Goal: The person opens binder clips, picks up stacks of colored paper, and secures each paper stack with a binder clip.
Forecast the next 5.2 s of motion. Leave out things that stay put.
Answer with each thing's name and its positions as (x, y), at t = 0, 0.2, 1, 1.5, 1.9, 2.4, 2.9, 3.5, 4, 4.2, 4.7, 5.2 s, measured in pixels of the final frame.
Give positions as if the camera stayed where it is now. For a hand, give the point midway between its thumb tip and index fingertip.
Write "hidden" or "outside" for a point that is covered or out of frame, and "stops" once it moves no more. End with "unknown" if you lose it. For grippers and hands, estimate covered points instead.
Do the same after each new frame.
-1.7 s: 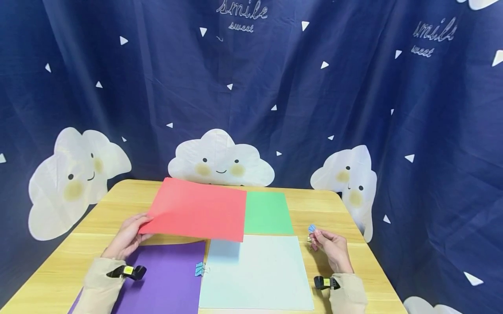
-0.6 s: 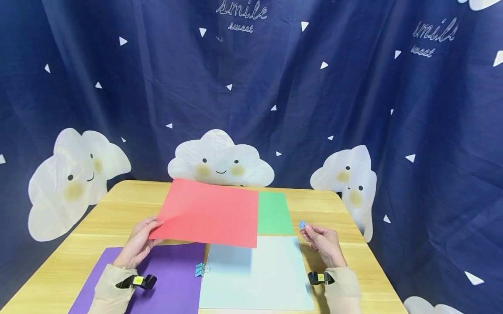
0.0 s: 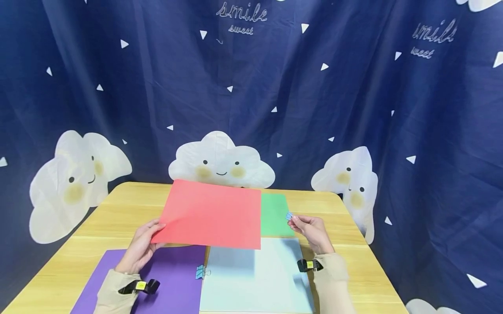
red paper stack: (211, 214) (212, 214) (217, 216) (219, 218) (220, 218) (223, 220) (224, 219) (228, 219) (229, 222) (228, 223) (227, 224) (224, 222)
small blue binder clip: (289, 216) (286, 217) (277, 221) (274, 222) (273, 222) (270, 223) (272, 220) (275, 218) (276, 219) (275, 219) (274, 219) (271, 214)
left hand: (163, 223) (164, 223) (168, 224) (170, 225) (171, 226) (173, 227) (175, 229) (179, 229) (180, 226) (180, 223) (180, 221) (177, 219)
right hand: (291, 219) (288, 219) (278, 223) (275, 224) (273, 225) (271, 226) (273, 222) (271, 218) (273, 218) (272, 219) (270, 219) (268, 214)

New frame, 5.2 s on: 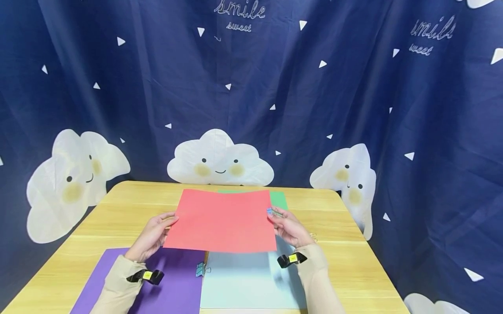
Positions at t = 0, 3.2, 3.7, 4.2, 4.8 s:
red paper stack: (223, 220) (166, 217) stops
small blue binder clip: (270, 212) (209, 206) stops
right hand: (268, 211) (204, 205) (203, 206) stops

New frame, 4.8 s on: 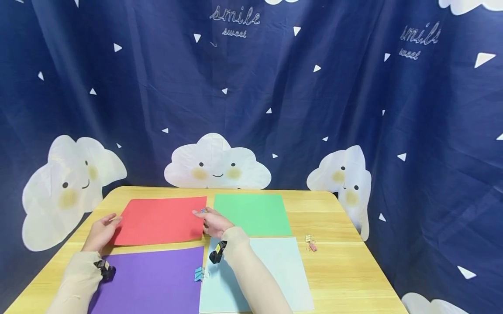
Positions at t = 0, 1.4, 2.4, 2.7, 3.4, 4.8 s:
pale yellow binder clip: (308, 238) (308, 238) hidden hidden (308, 239) (304, 226)
left hand: (113, 215) (114, 216) (144, 219) (152, 220) (187, 218) (220, 225)
right hand: (197, 211) (201, 211) (269, 215) (295, 218) (312, 238) (307, 230)

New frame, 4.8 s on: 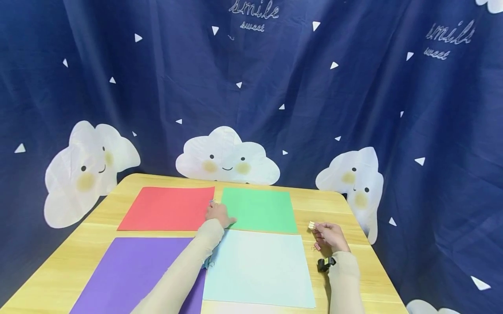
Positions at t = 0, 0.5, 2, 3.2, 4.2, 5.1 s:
left hand: (227, 218) (229, 219) (225, 218) (222, 212) (218, 210) (215, 208)

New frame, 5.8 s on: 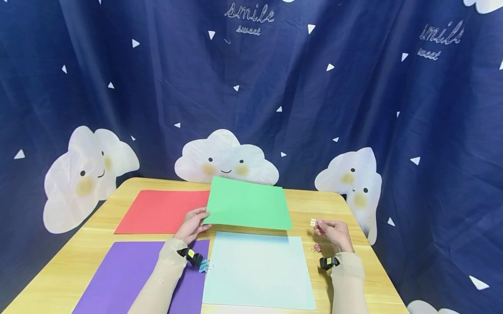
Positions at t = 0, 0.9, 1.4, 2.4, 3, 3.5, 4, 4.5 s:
green paper stack: (248, 203) (244, 206) (244, 206) (247, 210) (249, 213) stops
pale yellow binder clip: (313, 222) (311, 221) (310, 219) (302, 216) (300, 216) stops
right hand: (317, 224) (315, 222) (314, 220) (306, 217) (304, 216) stops

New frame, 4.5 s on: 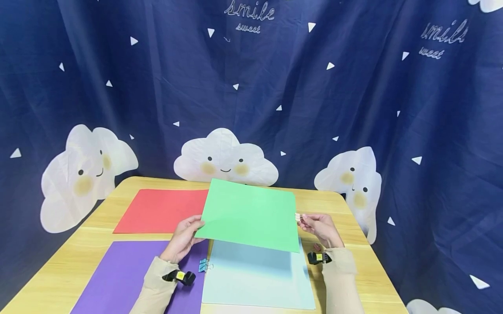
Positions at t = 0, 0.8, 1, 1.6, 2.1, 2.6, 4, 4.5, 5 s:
pale yellow binder clip: (298, 217) (295, 217) (294, 218) (293, 216) (292, 216) (291, 217) (293, 211) (293, 209) (292, 206)
left hand: (203, 221) (203, 222) (203, 222) (202, 221) (205, 222) (200, 221) (208, 211) (211, 210) (213, 207)
right hand: (300, 218) (298, 218) (297, 218) (295, 215) (289, 219) (288, 216) (292, 210) (292, 208) (292, 205)

